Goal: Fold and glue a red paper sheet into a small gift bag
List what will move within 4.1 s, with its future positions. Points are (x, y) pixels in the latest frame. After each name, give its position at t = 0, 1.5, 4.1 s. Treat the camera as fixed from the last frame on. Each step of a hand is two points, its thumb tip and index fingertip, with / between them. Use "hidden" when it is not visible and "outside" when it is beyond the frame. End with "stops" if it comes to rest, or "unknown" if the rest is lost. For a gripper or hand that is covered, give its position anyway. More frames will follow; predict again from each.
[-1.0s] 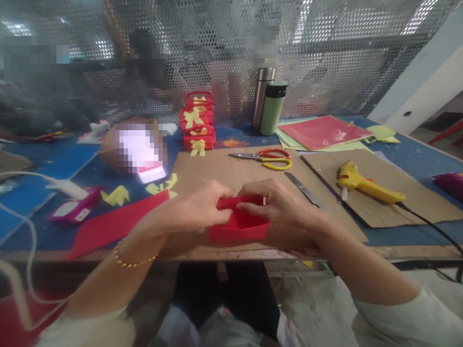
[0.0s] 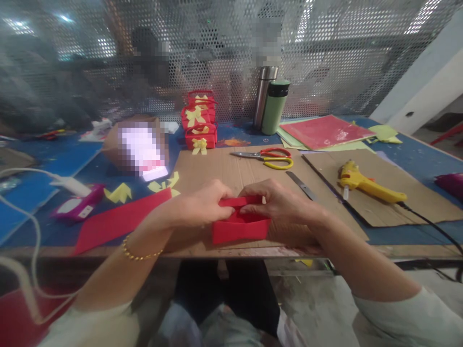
folded red paper bag: (240, 222) (240, 218) (241, 198)
left hand: (233, 212)/(223, 218) (226, 246)/(214, 216) (235, 197)/(228, 196)
right hand: (239, 211)/(244, 213) (252, 202)/(248, 204) (239, 187)/(248, 193)

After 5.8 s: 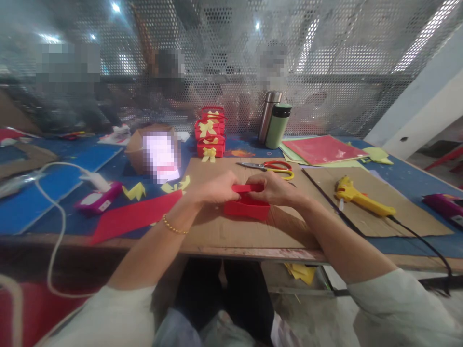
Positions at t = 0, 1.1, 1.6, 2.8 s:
folded red paper bag: (246, 204) (242, 192) (244, 189) (250, 169)
left hand: (235, 202)/(232, 199) (236, 190)/(238, 190) (239, 193)/(239, 189) (245, 179)/(238, 179)
right hand: (243, 196)/(256, 197) (252, 196)/(248, 185) (251, 194)/(254, 186) (256, 173)/(254, 169)

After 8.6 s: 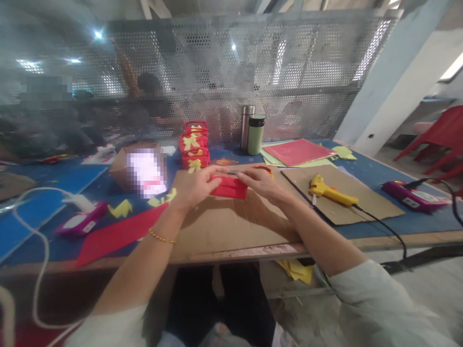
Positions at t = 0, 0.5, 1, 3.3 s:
left hand: (220, 183)/(225, 173) (226, 186)/(226, 187) (222, 180)/(221, 188) (220, 181)/(217, 189)
right hand: (235, 175)/(235, 182) (231, 187)/(240, 191) (229, 184)/(234, 189) (232, 183)/(236, 190)

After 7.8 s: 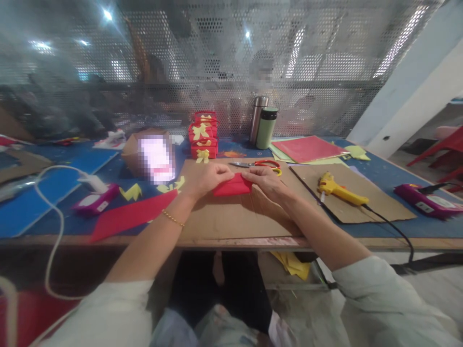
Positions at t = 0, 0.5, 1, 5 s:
folded red paper bag: (233, 185) (236, 185) (235, 183) (237, 174)

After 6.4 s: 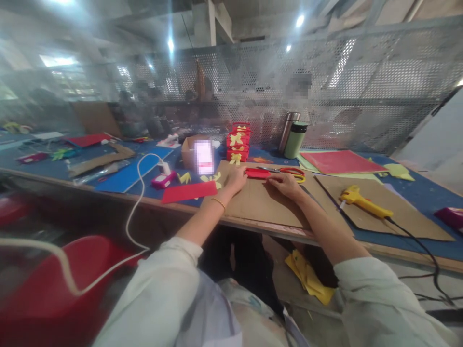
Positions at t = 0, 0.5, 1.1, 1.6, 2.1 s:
left hand: (245, 175)/(248, 170) (221, 198)/(218, 187) (196, 205)/(192, 194) (199, 200)/(193, 189) (185, 213)/(191, 196)
right hand: (269, 181)/(266, 182) (276, 172)/(277, 180) (272, 190)/(269, 195) stops

